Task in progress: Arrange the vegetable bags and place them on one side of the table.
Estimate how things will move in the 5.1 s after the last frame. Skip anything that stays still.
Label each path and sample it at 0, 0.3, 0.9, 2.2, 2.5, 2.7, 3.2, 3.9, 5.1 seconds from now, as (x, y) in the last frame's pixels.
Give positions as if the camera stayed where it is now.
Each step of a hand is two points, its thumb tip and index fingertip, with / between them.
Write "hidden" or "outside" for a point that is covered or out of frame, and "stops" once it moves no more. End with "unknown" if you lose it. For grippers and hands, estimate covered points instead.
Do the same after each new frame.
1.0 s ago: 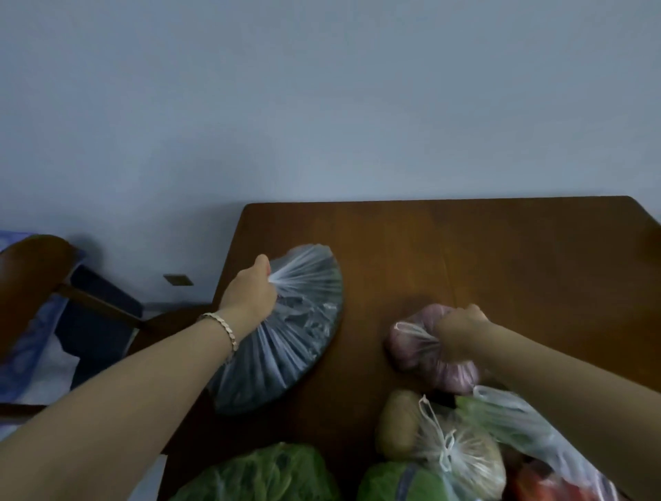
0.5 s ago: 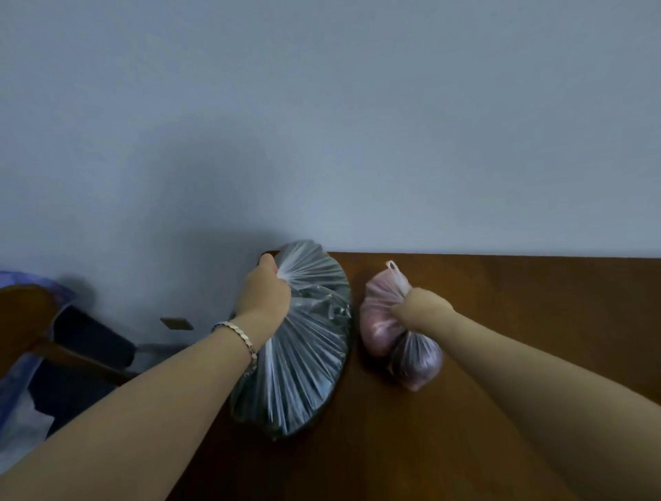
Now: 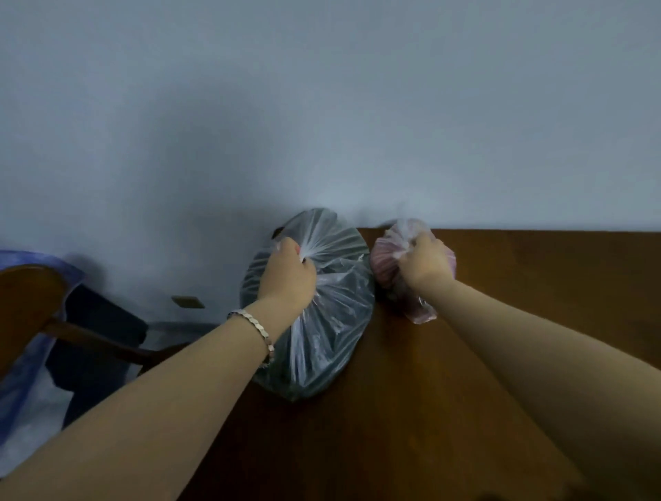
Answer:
bag of cabbages: hidden hidden outside outside (430, 419) (433, 423) (418, 417) (445, 432) (445, 432)
left hand: (306, 257)/(300, 252) (338, 387)/(329, 358) outside outside outside/(263, 449) (286, 496)/(265, 443) (287, 499)/(265, 448) outside outside
right hand: (409, 253)/(415, 239) (424, 427)/(405, 411) outside (488, 471)/outside (445, 375)/(439, 361) (439, 402)/(447, 404) outside/(472, 457) outside outside

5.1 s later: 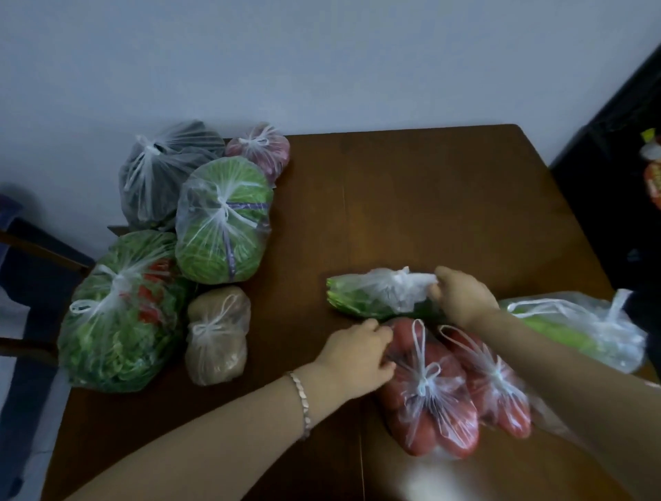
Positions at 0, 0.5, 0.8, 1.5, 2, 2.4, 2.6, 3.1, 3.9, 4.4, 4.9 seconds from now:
bag of cucumbers: (387, 293) (429, 255) (408, 222) (358, 158) stops
large bag of tomatoes: (426, 388) (411, 385) (335, 296) (318, 164) (313, 162) stops
small bag of red vegetables: (491, 382) (491, 382) (491, 382) (491, 382) (491, 382) (491, 384) (485, 384) (359, 308) (293, 235) (299, 241) (299, 241)
bag of pale green gourds: (576, 329) (576, 329) (576, 329) (576, 329) (576, 329) (524, 325) (532, 328) (440, 292) (340, 244) (345, 233) (345, 233)
bag of orange-brown root vegetables: (553, 418) (553, 418) (553, 418) (553, 418) (553, 418) (553, 418) (553, 418) (553, 418) (553, 418) (553, 418) (588, 404)
left hand: (397, 358)/(389, 330) (408, 359)/(416, 354) (354, 261)/(345, 268) (317, 126)/(319, 123) (389, 246)/(395, 246) (493, 386)/(512, 366) (490, 373)/(496, 369) (362, 293)/(361, 298) (292, 216)/(287, 217) (392, 303)/(382, 309) (404, 342)/(397, 350)
right hand: (432, 283)/(438, 287) (450, 228)/(451, 243) (432, 189)/(431, 200) (364, 129)/(362, 129) (417, 223)/(411, 226) (550, 326)/(572, 291) (588, 349)/(588, 306) (478, 260)/(485, 256) (338, 196)/(347, 177) (494, 351)/(487, 314) (580, 403)/(573, 373)

